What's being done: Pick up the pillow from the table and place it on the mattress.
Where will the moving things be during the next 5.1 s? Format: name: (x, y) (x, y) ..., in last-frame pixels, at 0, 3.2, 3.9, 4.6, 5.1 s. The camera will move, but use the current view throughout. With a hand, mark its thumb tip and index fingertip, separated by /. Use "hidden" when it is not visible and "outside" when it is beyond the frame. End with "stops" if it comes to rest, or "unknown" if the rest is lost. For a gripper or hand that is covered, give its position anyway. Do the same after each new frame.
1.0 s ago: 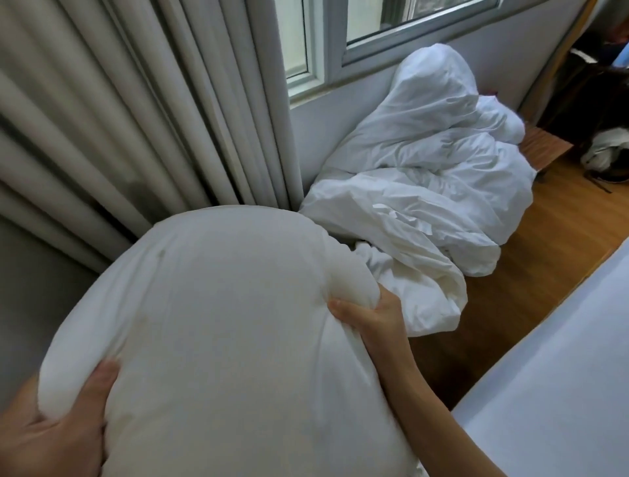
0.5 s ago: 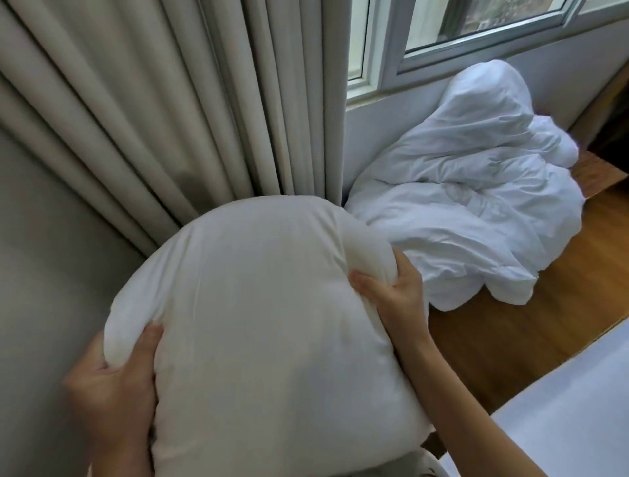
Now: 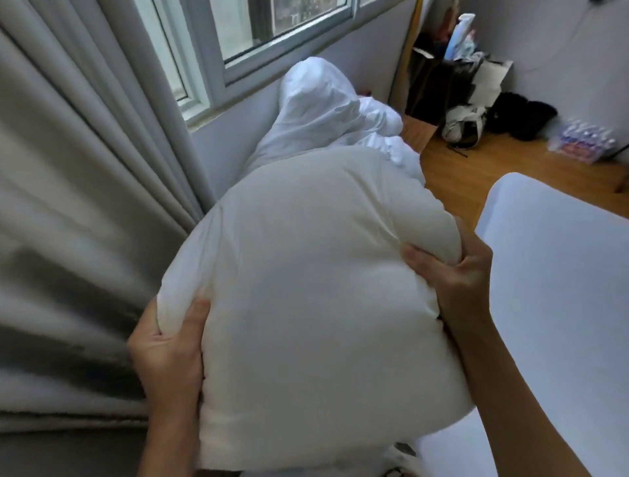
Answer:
white pillow: (319, 300) outside outside outside outside
left hand: (198, 298)/(193, 291) outside outside outside outside
right hand: (401, 246)/(414, 224) outside outside outside outside

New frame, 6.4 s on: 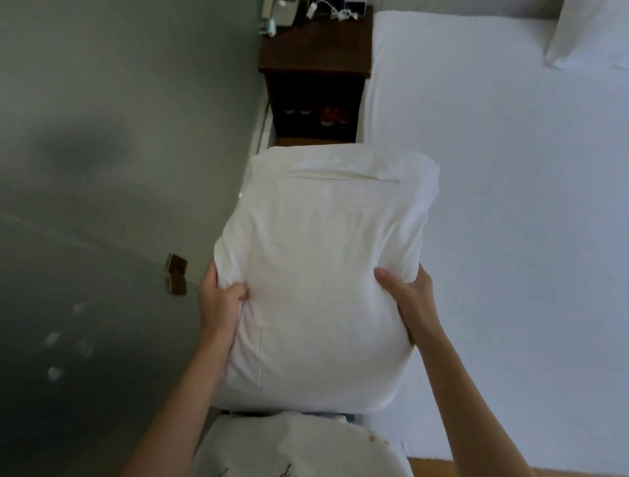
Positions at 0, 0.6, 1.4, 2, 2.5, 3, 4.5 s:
white pillow: (319, 275) (297, 113) outside outside (489, 3) (478, 62) (482, 5)
left hand: (244, 292)/(236, 251) (240, 113)/(246, 92) outside outside outside (469, 55)/(474, 50) outside
right hand: (375, 273)/(383, 257) (336, 111)/(352, 112) outside outside (472, 0)/(476, 9) (470, 71)/(477, 100) (469, 24)/(474, 49)

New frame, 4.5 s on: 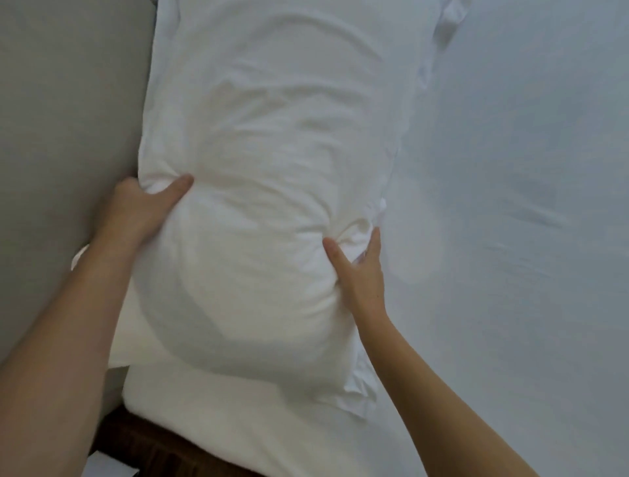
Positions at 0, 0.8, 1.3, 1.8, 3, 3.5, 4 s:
white pillow: (265, 172) (237, 173) (242, 198) (245, 198) (236, 220) (226, 228) (259, 190)
right hand: (323, 239)/(368, 219) (313, 332)/(306, 356) (317, 383)/(318, 404) (338, 368)/(340, 360) (317, 408)/(322, 400) (325, 411)/(327, 413) outside/(373, 476)

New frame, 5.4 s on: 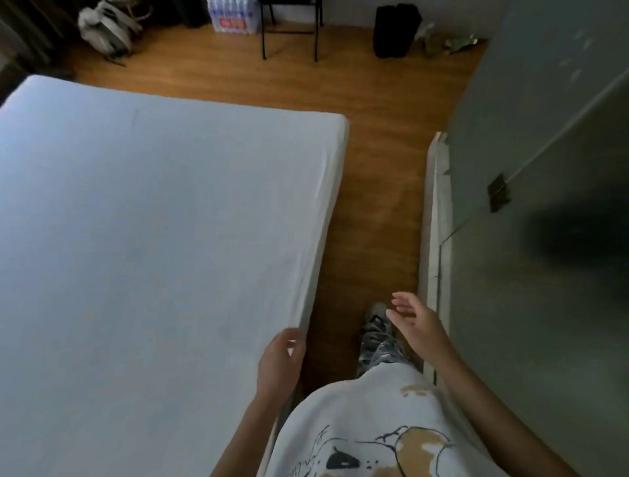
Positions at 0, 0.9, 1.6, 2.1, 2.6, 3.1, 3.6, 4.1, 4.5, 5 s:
left hand: (300, 338)/(303, 330) (361, 87)/(354, 83) outside outside outside outside outside outside outside outside
right hand: (386, 309)/(389, 296) (430, 75)/(432, 73) outside outside outside outside outside outside outside outside

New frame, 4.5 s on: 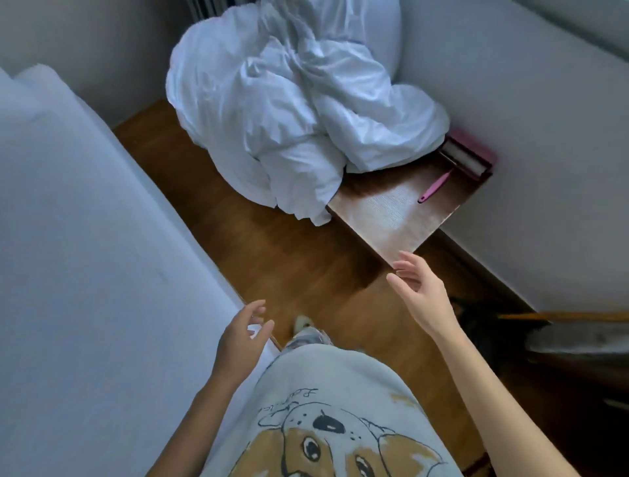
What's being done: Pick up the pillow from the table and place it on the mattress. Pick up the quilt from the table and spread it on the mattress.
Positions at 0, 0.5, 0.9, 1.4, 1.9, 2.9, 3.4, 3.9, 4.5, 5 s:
white quilt: (300, 98) (300, 98) (300, 98) (300, 98) (309, 98) (300, 116) (298, 113) (297, 109) (308, 97) (313, 111)
left hand: (269, 321)/(266, 303) (203, 170)/(200, 159) (163, 120)/(162, 111) (151, 54)/(152, 51) (177, 30)/(174, 29) (198, 53)/(202, 55) unknown
right hand: (386, 274)/(394, 254) (272, 170)/(284, 156) (229, 109)/(241, 101) (191, 33)/(199, 26) (192, 48)/(203, 43) (189, 43)/(201, 36) (137, 6)/outside (185, 25)/(189, 31) outside outside

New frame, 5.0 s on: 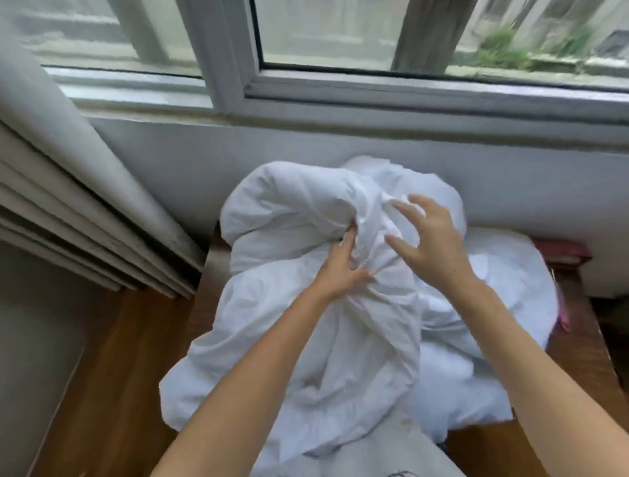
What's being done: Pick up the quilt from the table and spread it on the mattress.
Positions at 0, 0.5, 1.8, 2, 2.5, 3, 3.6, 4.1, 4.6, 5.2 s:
white quilt: (359, 300) (355, 300) (388, 328) (401, 340) (381, 310) (360, 291) (366, 290) (373, 285) (360, 285) (384, 287)
left hand: (379, 273)/(358, 224) (258, 265)/(253, 245) (334, 384)/(327, 376) (398, 350)/(389, 338) (428, 242)/(420, 239) (355, 376)/(395, 343) (387, 340)/(390, 345) (480, 261)/(463, 258) (462, 259)/(474, 231) (468, 273)/(470, 247)
right hand: (388, 239)/(395, 204) (377, 277)/(374, 248) outside/(475, 441) outside/(512, 444) (364, 384)/(419, 329) (391, 311)/(406, 268) (428, 430)/(486, 431) (493, 363)/(519, 353) (476, 237)/(468, 245) (464, 371)/(498, 401)

